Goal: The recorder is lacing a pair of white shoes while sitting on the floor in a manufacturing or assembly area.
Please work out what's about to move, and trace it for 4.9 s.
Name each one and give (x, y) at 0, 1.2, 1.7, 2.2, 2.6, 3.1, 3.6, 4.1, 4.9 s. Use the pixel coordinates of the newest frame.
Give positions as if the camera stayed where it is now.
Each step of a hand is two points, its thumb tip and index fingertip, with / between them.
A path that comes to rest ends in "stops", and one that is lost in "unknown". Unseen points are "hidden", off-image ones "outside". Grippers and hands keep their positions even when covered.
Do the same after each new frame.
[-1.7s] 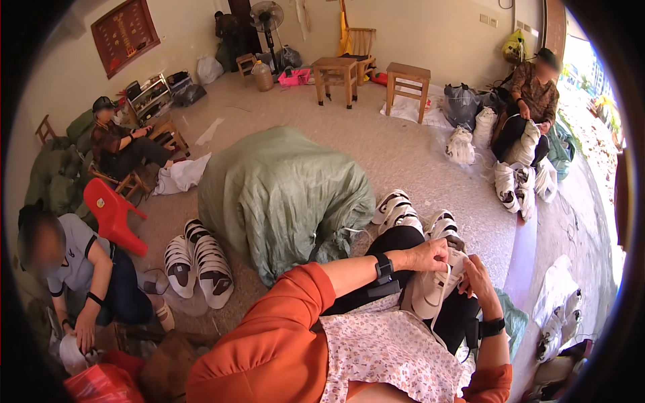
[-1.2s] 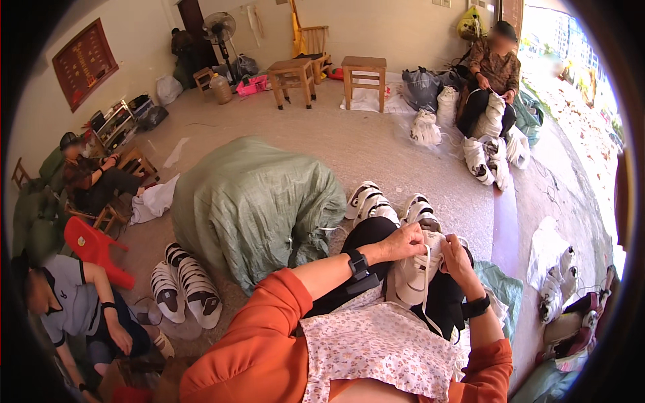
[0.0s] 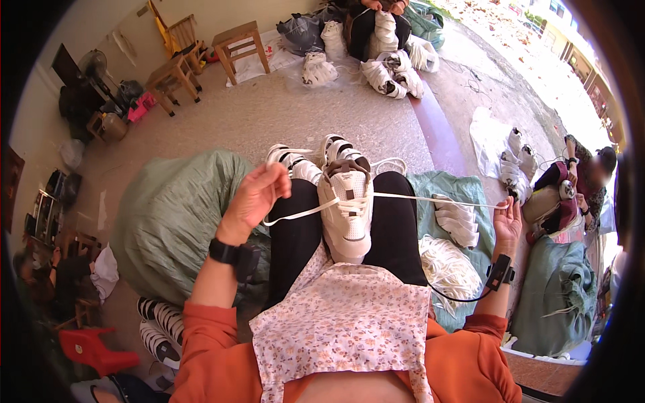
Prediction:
flat white shoelace: (352, 205) (349, 207) (351, 203) (346, 204) (355, 202) (339, 192) (348, 205) (348, 204) (337, 197)
left hand: (275, 166)/(285, 170) (363, 176)/(355, 172) (363, 176)/(353, 172) (361, 173)/(352, 172) (348, 185)/(352, 163) (208, 140)/(220, 139) (340, 198)/(342, 190) (339, 195)/(340, 190) (319, 218)/(310, 222)
right hand: (517, 203)/(514, 198) (365, 194)/(368, 194) (366, 198)/(362, 194) (358, 195)/(353, 188) (369, 121)/(363, 126) (391, 155)/(389, 155) (359, 197)/(359, 194) (358, 192)/(359, 189) (357, 186)/(353, 179)

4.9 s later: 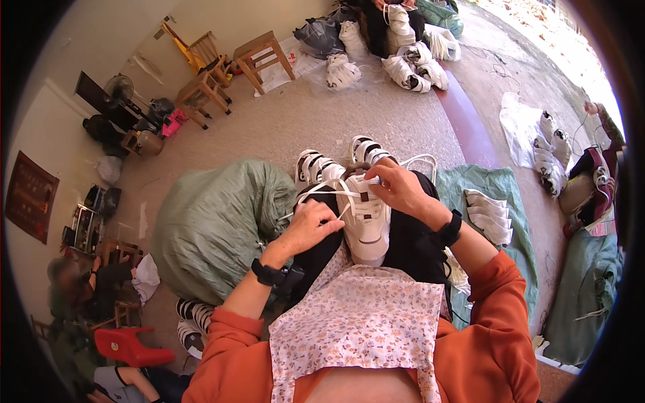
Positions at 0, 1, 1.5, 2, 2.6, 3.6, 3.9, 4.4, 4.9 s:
flat white shoelace: (355, 200) (330, 215) (363, 203) (367, 206) (366, 205) (368, 207) (369, 209) (371, 208) (378, 201)
left hand: (338, 221)/(330, 225) (111, 300)/(135, 310) (353, 200)/(354, 193) (358, 199)/(358, 197) (356, 196)/(354, 194) (363, 192)/(348, 161) (365, 201)/(366, 174) (364, 197)/(366, 175) (362, 178)/(367, 178)
right hand: (374, 188)/(370, 181) (312, 196)/(304, 186) (367, 181)/(374, 171) (364, 179)/(369, 173) (362, 176)/(366, 171) (368, 170)/(370, 169) (385, 196)/(385, 194) (388, 186)/(388, 189) (517, 175)/(515, 182)

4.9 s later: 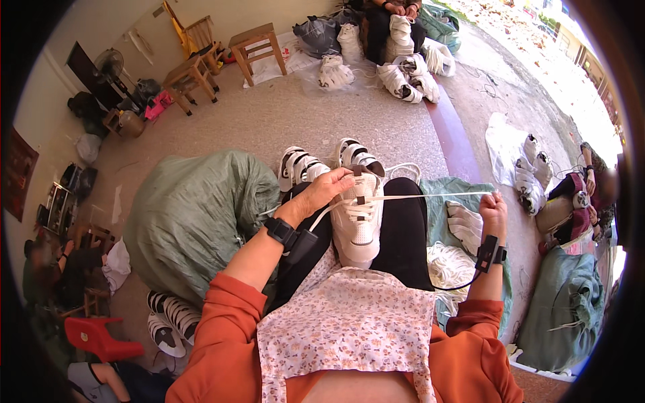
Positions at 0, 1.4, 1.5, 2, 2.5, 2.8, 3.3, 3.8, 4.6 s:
left hand: (355, 181)/(358, 181) (318, 183)/(315, 181) (331, 193)/(330, 185) (349, 206)/(348, 198) (348, 201)/(343, 198) (347, 198)/(341, 196) (304, 207)/(302, 211) (346, 191)/(348, 183) (370, 197)/(373, 195)
right hand: (499, 190)/(497, 196) (380, 216)/(382, 218) (379, 214)/(380, 224) (385, 195)/(381, 213) (386, 169)/(385, 175) (399, 178)/(405, 190) (500, 188)/(497, 186) (450, 189)/(445, 185) (388, 202)/(385, 202)

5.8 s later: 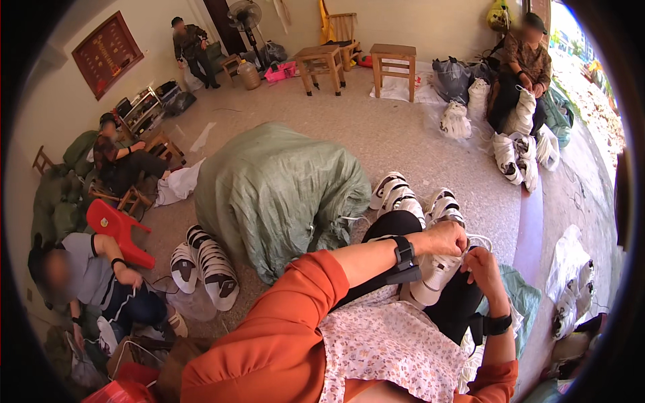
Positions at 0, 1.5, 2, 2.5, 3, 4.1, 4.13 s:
left hand: (457, 253)/(459, 251) (453, 239)/(451, 232) (447, 228)/(445, 222) (419, 256)/(417, 260) (442, 252)/(447, 249) (388, 212)/(389, 221) (400, 218)/(399, 227)
right hand: (468, 257)/(466, 260) (485, 267)/(483, 258) (482, 267)/(477, 260) (470, 243)/(469, 241) (463, 224)/(462, 229) (465, 252)/(460, 253) (458, 248)/(452, 247)

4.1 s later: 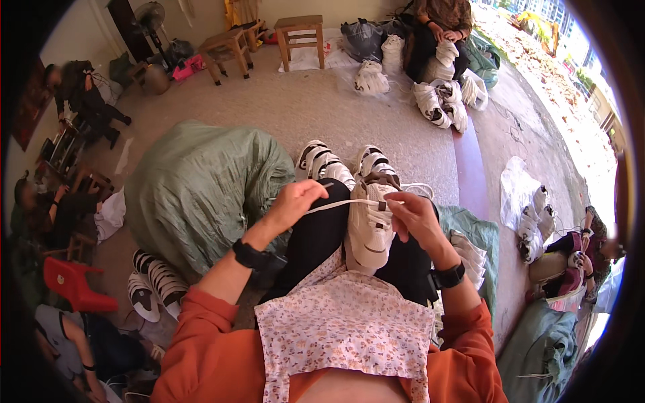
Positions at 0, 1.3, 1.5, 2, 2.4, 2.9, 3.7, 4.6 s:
left hand: (322, 187)/(324, 196) (361, 204)/(366, 193) (362, 205)/(364, 195) (373, 210)/(365, 205) (362, 214)/(356, 207) (354, 206)/(354, 200) (358, 202)/(359, 197) (370, 194)/(363, 194)
right hand: (392, 203)/(386, 203) (380, 198)/(378, 194) (369, 203)/(369, 200) (426, 173)/(428, 175) (458, 188)/(462, 190) (394, 192)/(391, 188) (378, 195)/(378, 192) (401, 212)/(400, 225)

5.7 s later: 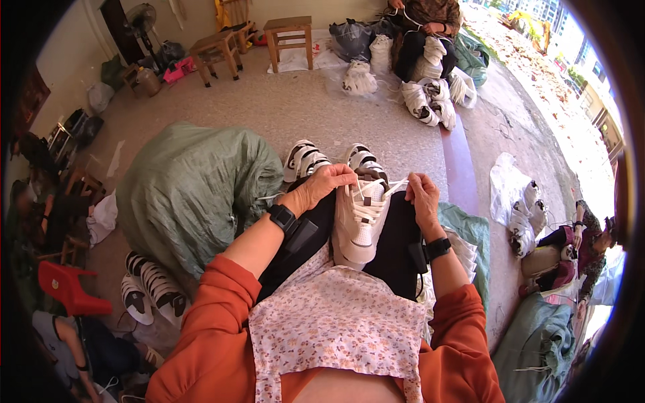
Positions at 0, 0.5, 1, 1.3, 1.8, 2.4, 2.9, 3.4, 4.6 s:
left hand: (355, 179)/(356, 183) (357, 204)/(354, 190) (360, 213)/(367, 199) (369, 219)/(374, 210) (363, 199)/(368, 196) (360, 194)/(366, 195) (355, 193)/(365, 194) (357, 193)/(366, 194) (362, 197)/(366, 196)
right hand: (412, 175)/(409, 180) (391, 203)/(390, 199) (380, 219)/(383, 217) (394, 204)/(392, 212) (387, 206)/(389, 218) (384, 201)/(388, 212) (396, 221)/(401, 236) (391, 221)/(395, 230) (384, 207)/(387, 213)

